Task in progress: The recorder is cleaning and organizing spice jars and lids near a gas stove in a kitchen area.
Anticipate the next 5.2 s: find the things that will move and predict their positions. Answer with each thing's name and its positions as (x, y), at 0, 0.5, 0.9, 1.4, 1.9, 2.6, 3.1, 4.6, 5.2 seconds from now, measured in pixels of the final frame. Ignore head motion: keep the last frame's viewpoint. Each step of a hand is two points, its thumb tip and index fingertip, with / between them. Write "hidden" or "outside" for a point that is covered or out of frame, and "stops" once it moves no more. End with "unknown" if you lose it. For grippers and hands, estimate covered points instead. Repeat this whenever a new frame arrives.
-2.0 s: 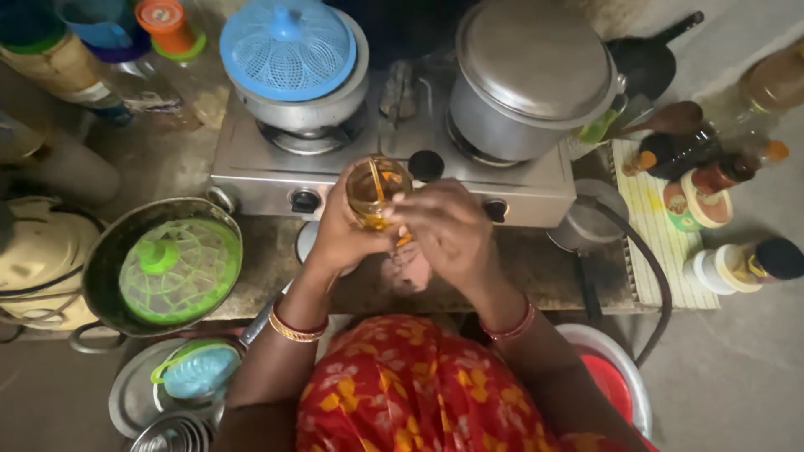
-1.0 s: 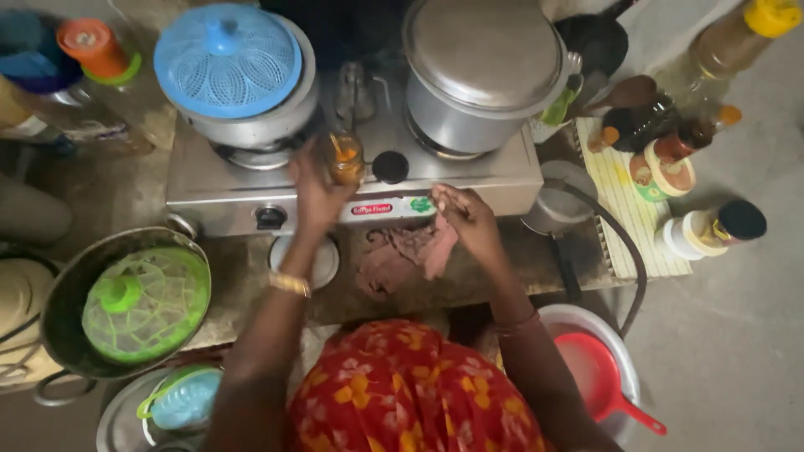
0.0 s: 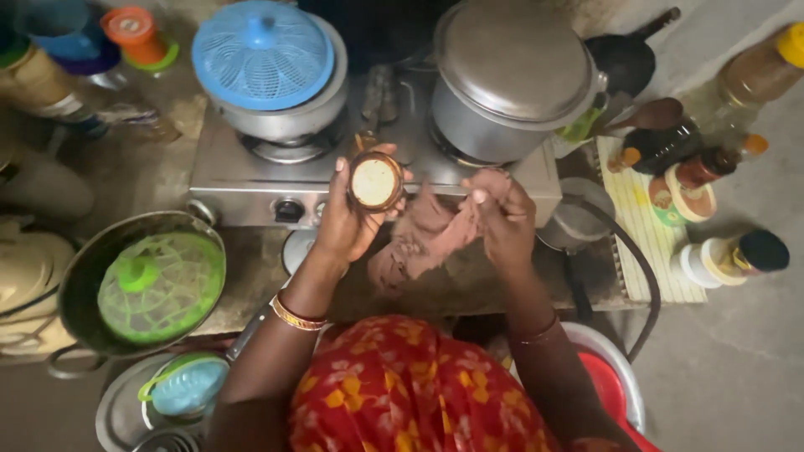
black lid with white liner: (376, 181) (365, 188) (351, 191) (353, 185) (353, 173) (365, 182) (364, 190) (338, 178) (366, 176)
pink cloth rag: (430, 235) (382, 250) (385, 242) (378, 242) (379, 246) (389, 229) (384, 233) (398, 197) (381, 244)
left hand: (339, 157)/(392, 149) (334, 175)/(382, 181) (315, 175)/(360, 162) (317, 179)/(351, 151) (320, 160)/(357, 137) (333, 163)/(368, 143) (336, 164)/(372, 155) (360, 185)/(352, 152) (322, 150)/(383, 163)
right hand: (485, 193)/(482, 182) (380, 236)/(362, 217) (381, 210)/(360, 197) (381, 211)/(358, 190) (371, 207)/(353, 192) (387, 192)/(366, 181) (391, 206)/(367, 197) (438, 173)/(429, 184) (383, 224)/(372, 212)

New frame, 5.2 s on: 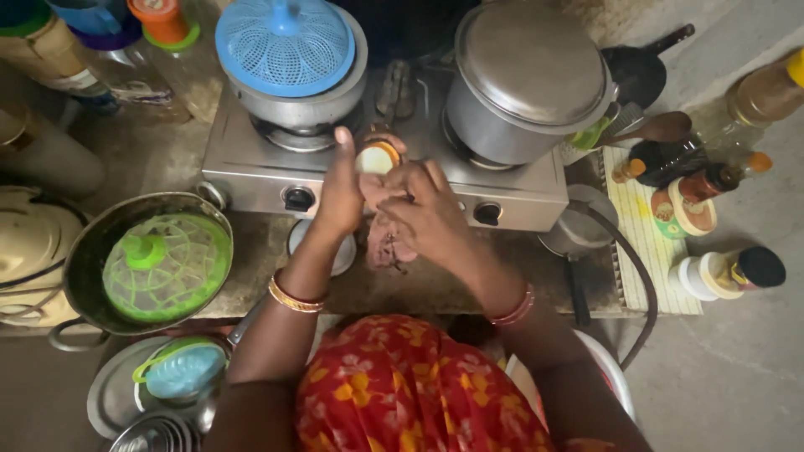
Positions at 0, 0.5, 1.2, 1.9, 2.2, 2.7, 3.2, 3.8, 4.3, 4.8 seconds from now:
black lid with white liner: (377, 161) (370, 166) (362, 178) (375, 179) (363, 177) (368, 181) (365, 197) (351, 186) (357, 174) (356, 177)
pink cloth rag: (388, 230) (382, 219) (377, 178) (387, 218) (375, 174) (395, 222) (380, 191) (366, 180) (375, 175) (380, 240)
left hand: (336, 130)/(395, 148) (374, 160)/(385, 147) (335, 166)/(362, 128) (338, 154)/(379, 137) (330, 160)/(365, 140) (329, 158)/(379, 135) (349, 192)/(366, 179) (312, 168)/(352, 152) (365, 187)/(366, 137) (350, 184)/(361, 148)
right hand: (391, 209)/(381, 197) (394, 208)/(375, 199) (389, 200)/(372, 178) (398, 199)/(381, 176) (389, 199)/(373, 175) (402, 191)/(393, 175) (384, 205)/(375, 189) (370, 209)/(364, 189) (388, 225)/(375, 174) (389, 219)/(380, 190)

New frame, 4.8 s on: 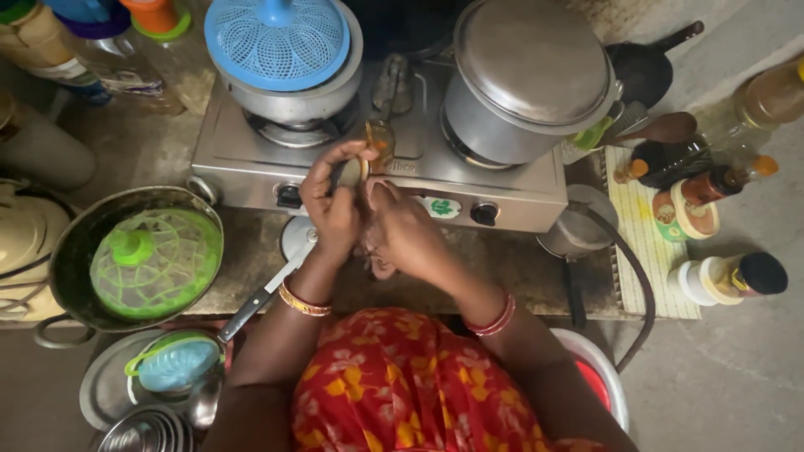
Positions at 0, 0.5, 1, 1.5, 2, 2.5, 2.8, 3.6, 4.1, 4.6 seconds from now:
black lid with white liner: (352, 175) (348, 180) (344, 186) (341, 193) (346, 188) (349, 192) (352, 198) stops
pink cloth rag: (376, 239) (406, 215) (396, 211) (420, 236) (371, 247) (363, 252) (377, 257) (367, 245) (371, 238) (367, 247)
left hand: (346, 182)/(357, 145) (404, 207)/(395, 165) (338, 169)/(334, 160) (334, 196)/(324, 127) (346, 184)/(340, 127) (332, 164)/(334, 133) (291, 180)/(332, 134) (283, 172)/(346, 138) (276, 167)/(342, 136) (274, 170)/(345, 136)
right hand: (386, 218)/(376, 188) (435, 196)/(426, 159) (442, 212)/(442, 192) (421, 191)/(409, 176) (380, 232)/(371, 194) (364, 247)/(371, 211) (380, 229)/(363, 204) (378, 226)/(363, 207) (371, 256)/(365, 235) (381, 238)/(369, 227)

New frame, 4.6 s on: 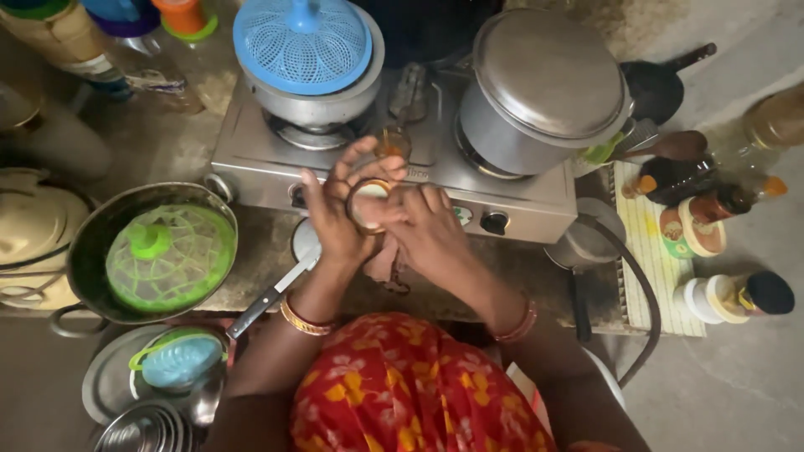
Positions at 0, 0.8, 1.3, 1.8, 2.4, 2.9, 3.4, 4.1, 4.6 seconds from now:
glass jar of yellow turmeric: (393, 146) (393, 146) (393, 146) (393, 146) (393, 146) (392, 148) (391, 150) (390, 162) (391, 163)
black lid with white liner: (371, 205) (365, 201) (369, 202) (355, 187) (355, 155) (392, 161) (413, 137) (399, 154) (402, 153)
pink cloth rag: (382, 251) (392, 251) (385, 241) (372, 260) (407, 234) (403, 241) stops
left hand: (299, 171)/(368, 142) (295, 170)/(353, 140) (308, 161)/(365, 141) (306, 164)/(343, 131) (342, 157)/(340, 133) (376, 167)/(367, 140) (409, 173)/(390, 131) (409, 182)/(389, 140) (410, 181)/(394, 136)
right hand: (396, 243)/(385, 232) (390, 242)/(375, 220) (388, 224)/(373, 205) (383, 234)/(368, 206) (434, 189)/(431, 172) (389, 192)/(397, 135) (407, 160)/(412, 109) (407, 177)/(386, 131) (401, 171)/(389, 137)

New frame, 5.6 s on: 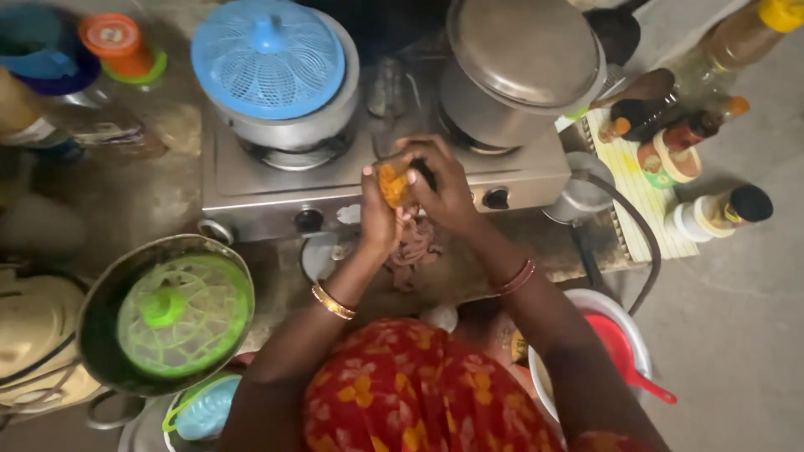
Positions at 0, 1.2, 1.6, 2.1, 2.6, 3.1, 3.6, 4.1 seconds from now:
glass jar of yellow turmeric: (397, 182) (713, 155) (712, 169) stops
black lid with white liner: (423, 175) hidden hidden (733, 159) stops
pink cloth rag: (412, 251) (412, 251) (412, 251) (412, 251) (412, 251) (412, 251) (412, 251) (399, 218)
glass jar of red chili powder: (685, 134) (685, 134) (685, 134) (685, 134) (700, 142) (654, 133) (399, 168) (401, 150)
black lid with yellow-stained liner: (703, 124) (703, 124) (703, 124) (703, 124) (692, 126) (674, 128) (512, 188) (412, 245)
small bottle with orange cap: (730, 109) (730, 109) (701, 144) (667, 184) (654, 200) stops
left hand: (364, 169)/(406, 163) (505, 188)/(508, 179) (560, 183)/(566, 172) (685, 204)/(706, 187) (709, 175)/(713, 158) (669, 155)/(670, 100) (419, 177)/(384, 148) (377, 230)/(415, 213)
right hand: (404, 181)/(401, 160) (719, 139)/(748, 133) (754, 101)/(776, 84) (664, 185)/(669, 179) (714, 128)/(744, 118) (684, 139)/(717, 93) (561, 147)/(493, 178) (433, 215)/(413, 222)

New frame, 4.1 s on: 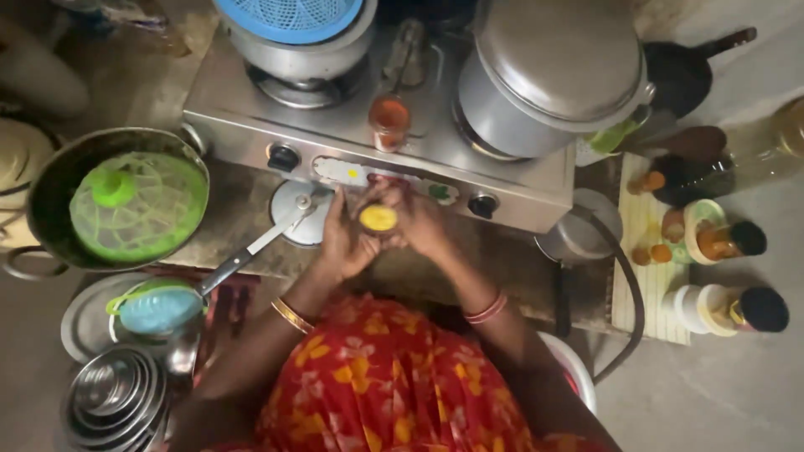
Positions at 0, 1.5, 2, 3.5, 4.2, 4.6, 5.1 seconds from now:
pink cloth rag: (381, 195) (413, 226) (407, 194) (373, 212) (406, 215) (438, 186) (432, 192)
glass jar of red chili powder: (389, 123) (372, 142) (374, 136) (348, 153) (364, 156) (382, 151) (393, 173)
black lid with yellow-stained liner: (377, 218) hidden (327, 153) stops
left hand: (344, 193)/(389, 189) (379, 156)/(362, 111) (388, 156)/(369, 99) (362, 182)/(369, 119) (354, 178)/(391, 110) (376, 179)/(399, 119) (387, 169)/(416, 124)
right hand: (403, 195)/(388, 199) (461, 170)/(459, 155) (433, 140)/(455, 116) (380, 167)/(371, 155) (438, 165)/(441, 152) (491, 158)/(471, 137) (448, 176)/(448, 167)

